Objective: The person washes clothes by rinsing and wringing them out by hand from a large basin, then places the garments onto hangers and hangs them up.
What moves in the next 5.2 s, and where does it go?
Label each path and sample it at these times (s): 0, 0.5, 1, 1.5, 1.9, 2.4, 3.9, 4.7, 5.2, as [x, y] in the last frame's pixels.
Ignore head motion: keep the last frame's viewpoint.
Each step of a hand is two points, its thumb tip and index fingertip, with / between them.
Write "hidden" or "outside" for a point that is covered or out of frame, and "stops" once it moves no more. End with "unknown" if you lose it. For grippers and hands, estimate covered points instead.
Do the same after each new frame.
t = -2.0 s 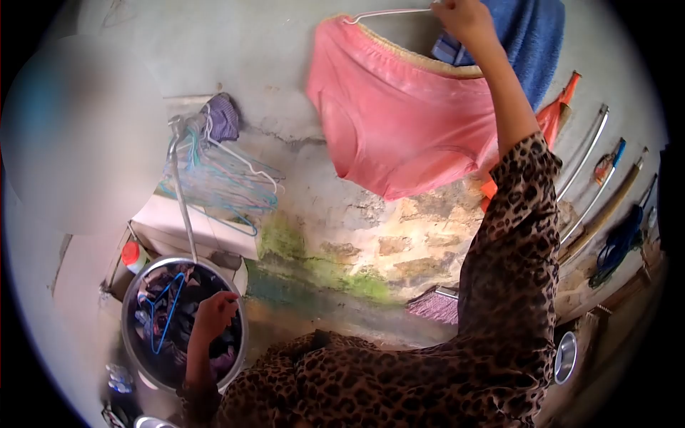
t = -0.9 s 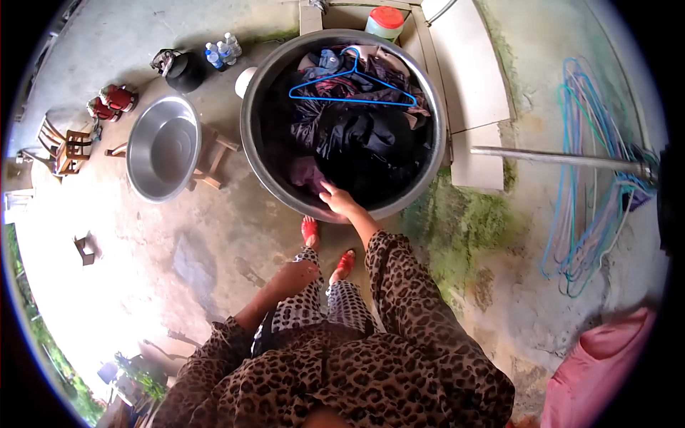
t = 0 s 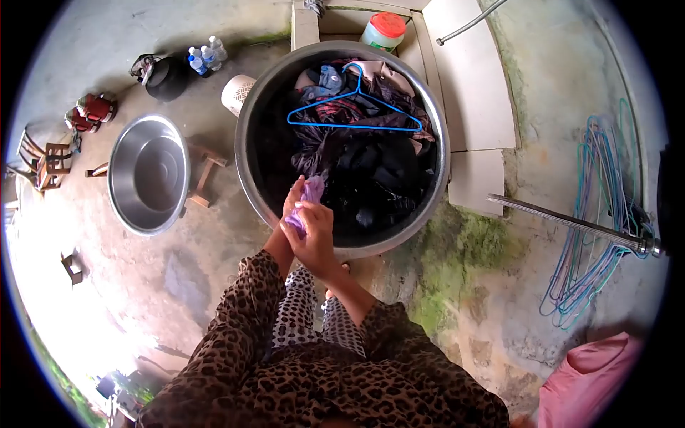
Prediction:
lilac underwear: [306, 201] [321, 194] [302, 205] [313, 196] [316, 208] [320, 214] [352, 194] [406, 253] [360, 223]
left hand: [302, 177]/[314, 189] [300, 180]/[298, 184] [296, 175]/[314, 188] [306, 183]/[317, 186] [301, 193]/[287, 186] [321, 189]/[328, 199] [370, 203]/[359, 204] [428, 264]/[422, 261] [374, 226]/[359, 221]
right hand: [290, 221]/[300, 211] [343, 199]/[347, 201] [301, 220]/[305, 207] [326, 180]/[329, 186] [342, 217]/[342, 213] [320, 239]/[322, 228] [339, 160]/[341, 154] [395, 196]/[383, 198] [355, 183]/[359, 187]

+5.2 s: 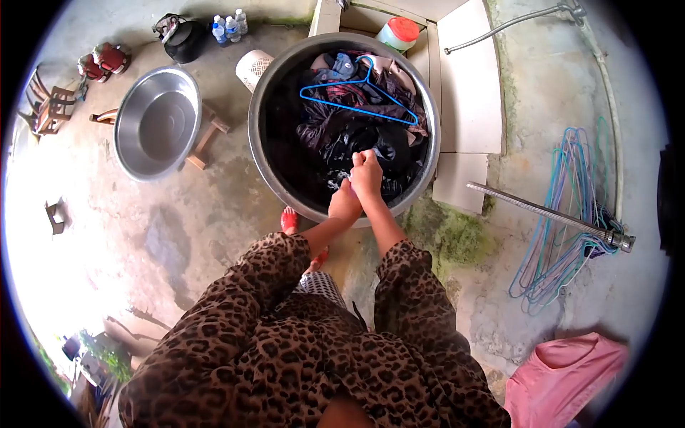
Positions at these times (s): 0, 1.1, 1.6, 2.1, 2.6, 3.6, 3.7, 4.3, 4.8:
lilac underwear: [352, 189] [426, 304] [416, 268] [406, 242] [409, 258] [415, 309] [422, 314] [391, 362] [404, 320]
left hand: [365, 192]/[352, 187] [437, 309]/[446, 303] [427, 283]/[418, 285] [420, 252]/[407, 243] [413, 241]/[395, 231] [407, 291]/[426, 282] [421, 309]/[433, 294] [291, 340]/[292, 324] [251, 230]/[252, 236]
right hand: [354, 152]/[357, 157] [468, 235]/[460, 238] [425, 223]/[418, 228] [421, 212]/[414, 219] [424, 206]/[420, 205] [442, 336]/[455, 317] [417, 341]/[432, 320] [501, 353]/[490, 352] [520, 357]/[511, 351]

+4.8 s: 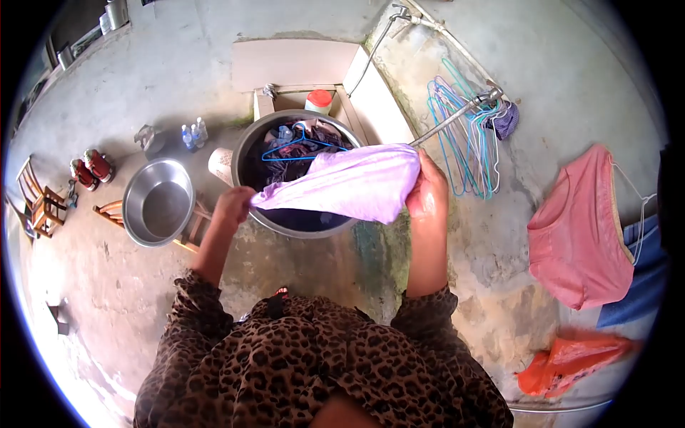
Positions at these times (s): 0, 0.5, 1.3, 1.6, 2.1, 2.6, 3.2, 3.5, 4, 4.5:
lilac underwear: [348, 183] [338, 175] [320, 204] [326, 206] [348, 193] [349, 200] [341, 212] [355, 209] [356, 216] [363, 223]
left hand: [253, 191]/[254, 196] [329, 188]/[329, 166] [286, 150]/[275, 149] [330, 179]/[314, 181] [279, 189]/[283, 184] [314, 219]/[292, 193] [321, 186]/[332, 173] [321, 184]/[331, 173] [333, 204]/[324, 199] [327, 240]/[314, 235]
right hand: [423, 150]/[412, 150] [369, 153]/[365, 154] [345, 182]/[341, 177] [341, 189]/[339, 170] [404, 177]/[407, 159] [380, 188]/[382, 157] [397, 206]/[392, 184] [403, 187]/[398, 178] [376, 189]/[383, 185] [396, 186]/[409, 191]

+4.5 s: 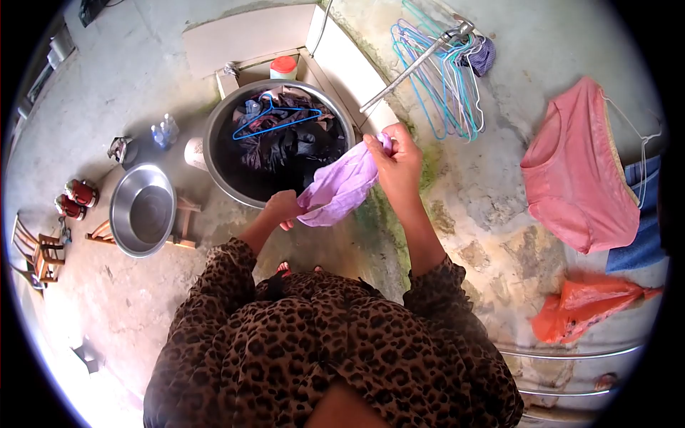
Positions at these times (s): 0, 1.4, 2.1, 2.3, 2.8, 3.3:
lilac underwear: [340, 184] [325, 181] [326, 164] [320, 271] [345, 145] [336, 215]
left hand: [309, 208]/[295, 205] [261, 164]/[263, 162] [258, 227]/[257, 225] [262, 256]/[260, 256] [266, 232]/[267, 231] [271, 216]/[274, 215]
right hand: [366, 139]/[382, 142] [386, 172]/[387, 168] [379, 240]/[378, 234] [370, 265]/[365, 263] [386, 238]/[386, 235] [393, 234]/[385, 232]

